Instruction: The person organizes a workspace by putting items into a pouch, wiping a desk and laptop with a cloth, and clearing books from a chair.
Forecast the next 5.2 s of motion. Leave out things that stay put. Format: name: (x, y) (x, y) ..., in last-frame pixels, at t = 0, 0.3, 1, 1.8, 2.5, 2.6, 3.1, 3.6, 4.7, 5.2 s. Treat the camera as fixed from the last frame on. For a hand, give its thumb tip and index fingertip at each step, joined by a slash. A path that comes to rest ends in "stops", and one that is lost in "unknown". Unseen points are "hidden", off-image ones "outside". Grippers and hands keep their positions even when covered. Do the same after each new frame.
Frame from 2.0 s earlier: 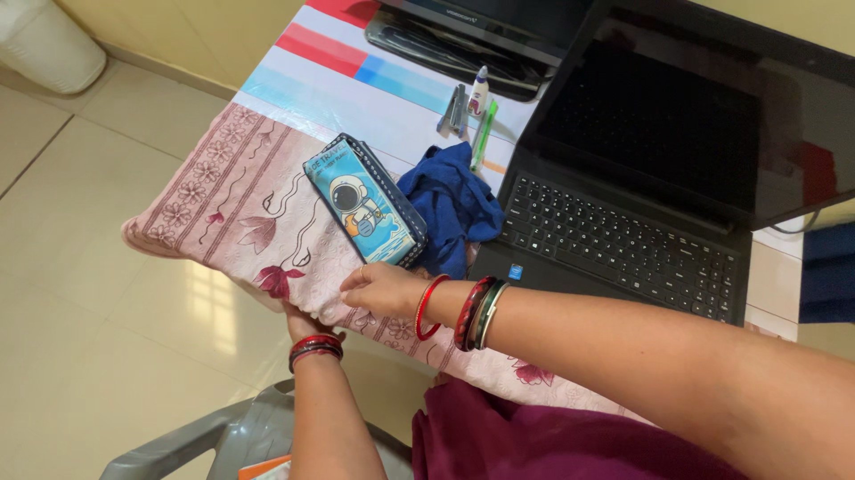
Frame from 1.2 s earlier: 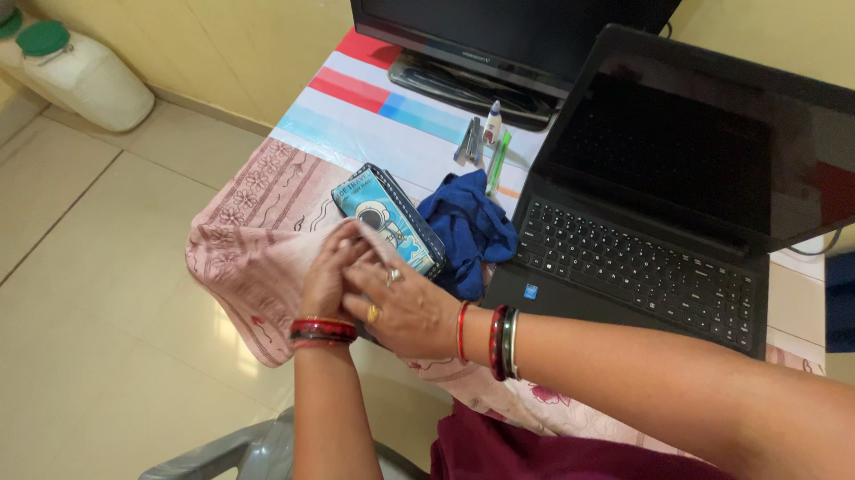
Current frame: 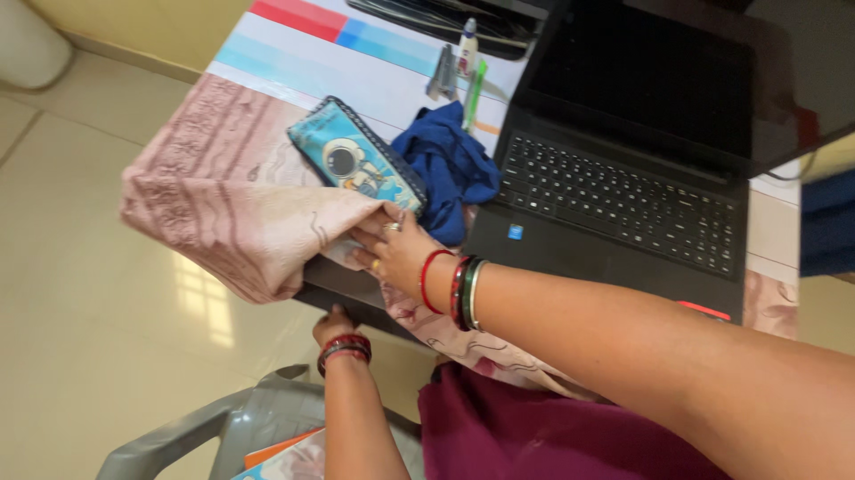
blue astronaut pencil pouch: (357, 160) (357, 160) (358, 156) (375, 146) (293, 391) (303, 396) (323, 385) (338, 351) (331, 340) (337, 343)
pink floral tablecloth: (261, 207) (255, 220) (262, 208) (275, 195) (278, 204) (277, 206) (274, 206) (273, 205) (266, 198) (264, 202)
dark sliding desk tray: (350, 309) (337, 352) (379, 376) stops
left hand: (339, 303)/(340, 310) (311, 368)/(309, 379) (397, 149)/(346, 119) (406, 147)/(357, 147) (301, 396)/(298, 356) (312, 403)/(303, 368) (333, 387)/(309, 358) (343, 312)/(311, 310) (313, 336)/(299, 331) (337, 316)/(285, 336)
right hand: (381, 268)/(354, 253) (377, 282)/(350, 258) (378, 267)/(364, 252) (419, 293)/(412, 274) (400, 276)/(388, 270) (397, 274)/(371, 263) (393, 279)/(367, 263) (400, 281)/(361, 262) (388, 279)/(359, 255) (384, 282)/(356, 260)

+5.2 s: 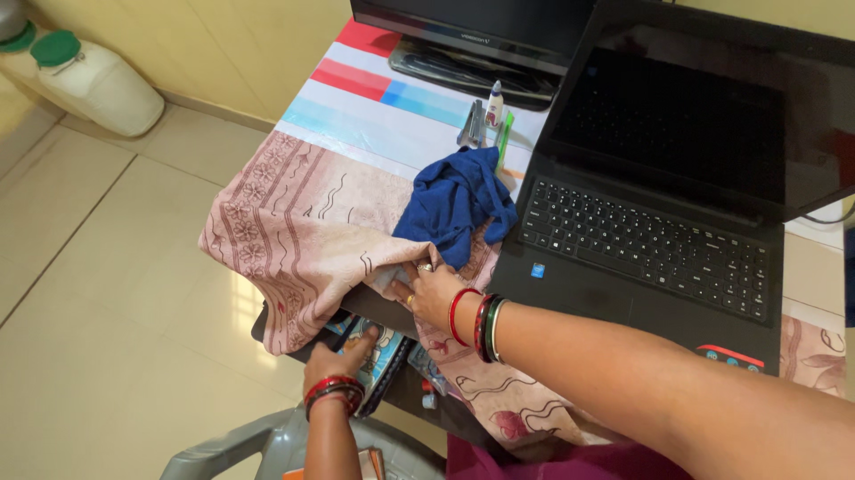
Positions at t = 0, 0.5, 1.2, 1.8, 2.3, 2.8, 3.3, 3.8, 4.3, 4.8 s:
blue astronaut pencil pouch: (375, 360) (376, 364) (380, 360) (380, 360) (382, 354) (388, 343) (383, 344) hidden hidden hidden
dark sliding desk tray: (401, 387) (401, 387) (401, 387) (401, 387) (411, 365) (408, 357) (408, 351) hidden hidden hidden
left hand: (376, 334)/(331, 351) (375, 340)/(342, 347) (384, 343)/(363, 334) (339, 347)/(343, 362) (374, 348)/(360, 340) (345, 324)/(363, 306) (339, 354)/(370, 321) (338, 322)/(365, 287) (362, 325)/(359, 315) (365, 319)/(357, 324)

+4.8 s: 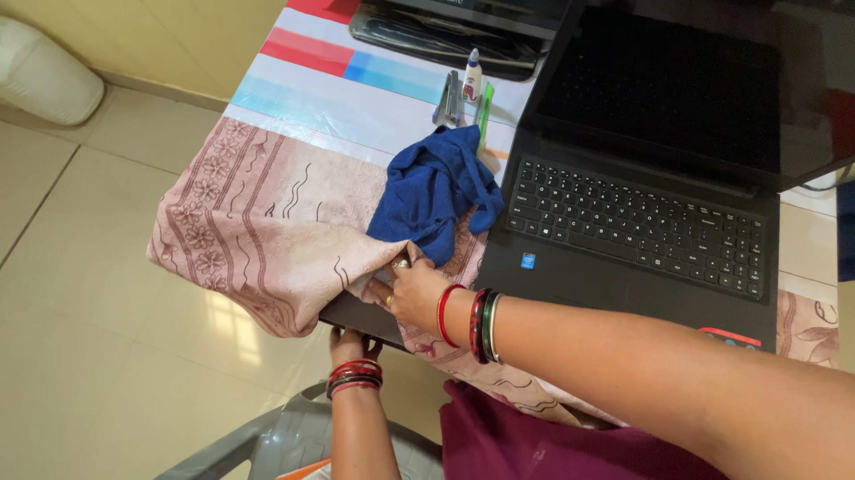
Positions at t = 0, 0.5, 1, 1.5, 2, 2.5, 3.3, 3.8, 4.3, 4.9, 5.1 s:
dark blue cleaning cloth: (437, 191) (437, 191) (437, 191) (437, 191) (437, 191) (437, 191) (437, 191) (437, 191) (437, 191) (444, 161) (437, 153)
pink floral tablecloth: (290, 227) (285, 225) (289, 240) (283, 238) (306, 249) (303, 273) (312, 236) (319, 230) stops
left hand: (348, 313)/(340, 317) (303, 323)/(347, 291) (312, 346)/(348, 317) (325, 311)/(351, 284) (294, 331)/(312, 312) (223, 323)/(211, 319) (322, 280)/(282, 259) (383, 201)/(359, 173) (275, 208)/(243, 189) (238, 218)/(213, 187) (253, 152)/(224, 135)
right hand: (402, 306)/(378, 290) (403, 308)/(389, 291) (409, 316)/(380, 302) (409, 320)/(390, 308) (416, 327)/(402, 317) (365, 451)/(350, 451) (420, 360)/(377, 309) (440, 325)/(411, 278) (457, 313)/(416, 287) (379, 210)/(361, 208) (372, 163)/(356, 155)

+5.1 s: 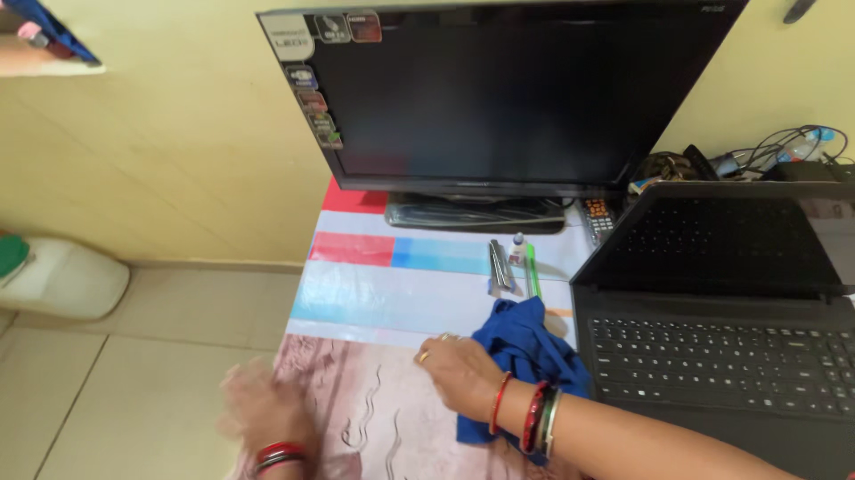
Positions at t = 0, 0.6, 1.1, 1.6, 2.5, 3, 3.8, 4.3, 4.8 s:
dark blue cleaning cloth: (524, 367) (410, 335) (375, 251) (327, 250) (291, 280) (412, 361) (512, 414) (398, 449) (559, 427)
left hand: (296, 376)/(263, 365) (422, 354)/(431, 312) (374, 265)/(367, 222) (321, 258)/(311, 229) (284, 307)/(274, 297) (439, 366)/(428, 319) (520, 407)/(507, 337) (382, 451)/(365, 404) (549, 428)/(546, 371)
right hand: (439, 373)/(419, 367) (481, 282)/(471, 271) (477, 324)/(472, 322) (474, 323)/(459, 298) (486, 319)/(453, 265) (482, 317)/(487, 268) (553, 355)/(534, 302) (655, 391)/(617, 351) (663, 396)/(626, 366)

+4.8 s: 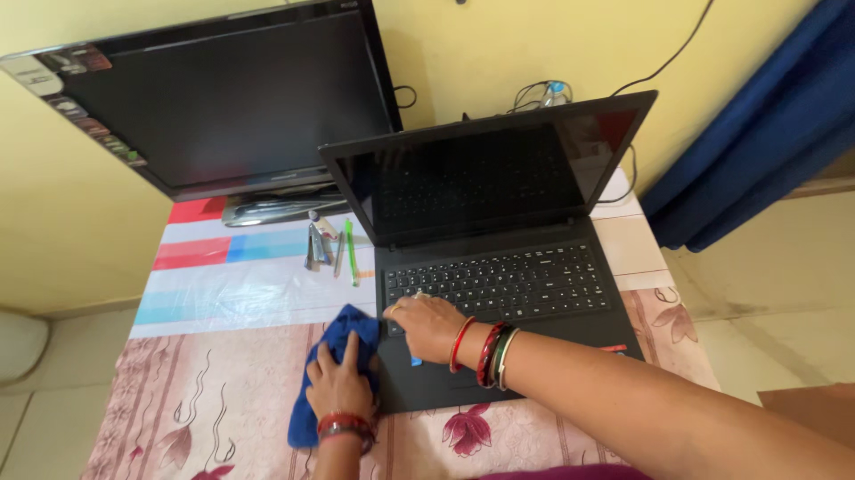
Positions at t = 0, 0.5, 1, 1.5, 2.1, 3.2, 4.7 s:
dark blue cleaning cloth: (337, 371) (376, 388) (626, 397) (670, 371) (472, 272) (628, 226) (336, 179)
left hand: (358, 377)/(352, 332) (387, 416)/(371, 380) (614, 393)/(602, 349) (672, 368)/(653, 316) (502, 275)/(471, 253) (635, 224)/(635, 195) (344, 204)/(315, 195)
right hand: (410, 331)/(388, 314) (475, 333)/(442, 325) (494, 313)/(472, 291) (535, 268)/(519, 256) (607, 228)/(591, 215) (675, 180)/(658, 170) (568, 97)/(548, 52)

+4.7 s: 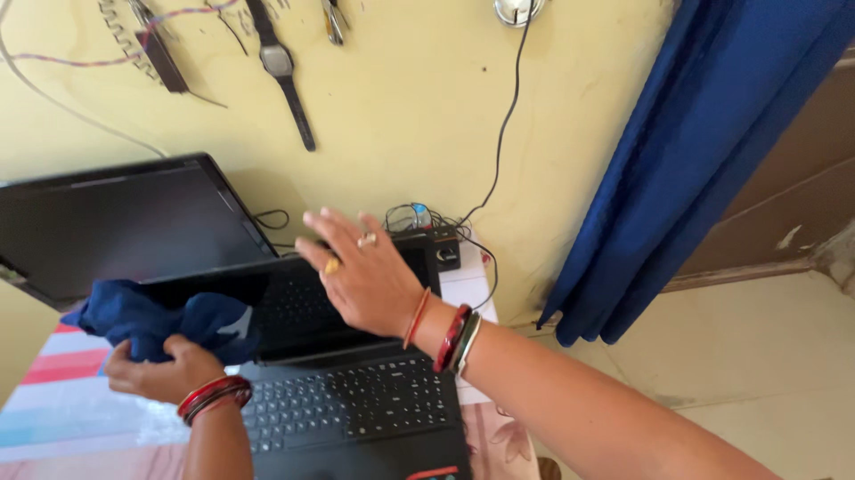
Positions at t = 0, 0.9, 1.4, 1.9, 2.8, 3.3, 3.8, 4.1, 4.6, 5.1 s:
dark blue cleaning cloth: (163, 324) (156, 294) (357, 284) (342, 328) (247, 289) (204, 340) (248, 397) (295, 390) (383, 359) (337, 393)
left hand: (169, 349)/(134, 344) (197, 310)/(173, 285) (406, 302)/(407, 283) (347, 365)/(347, 360) (272, 286)/(269, 243) (212, 343)/(183, 335) (261, 395)/(234, 383) (329, 370)/(320, 370) (403, 374)/(421, 352) (363, 395)/(350, 362)
right hand: (327, 278)/(306, 244) (386, 261)/(392, 248) (347, 251)/(391, 269) (360, 258)/(394, 258) (309, 253)/(336, 262) (324, 269)/(331, 264) (321, 288)/(312, 249) (354, 313)/(329, 269) (408, 335)/(394, 290) (419, 343)/(410, 304)

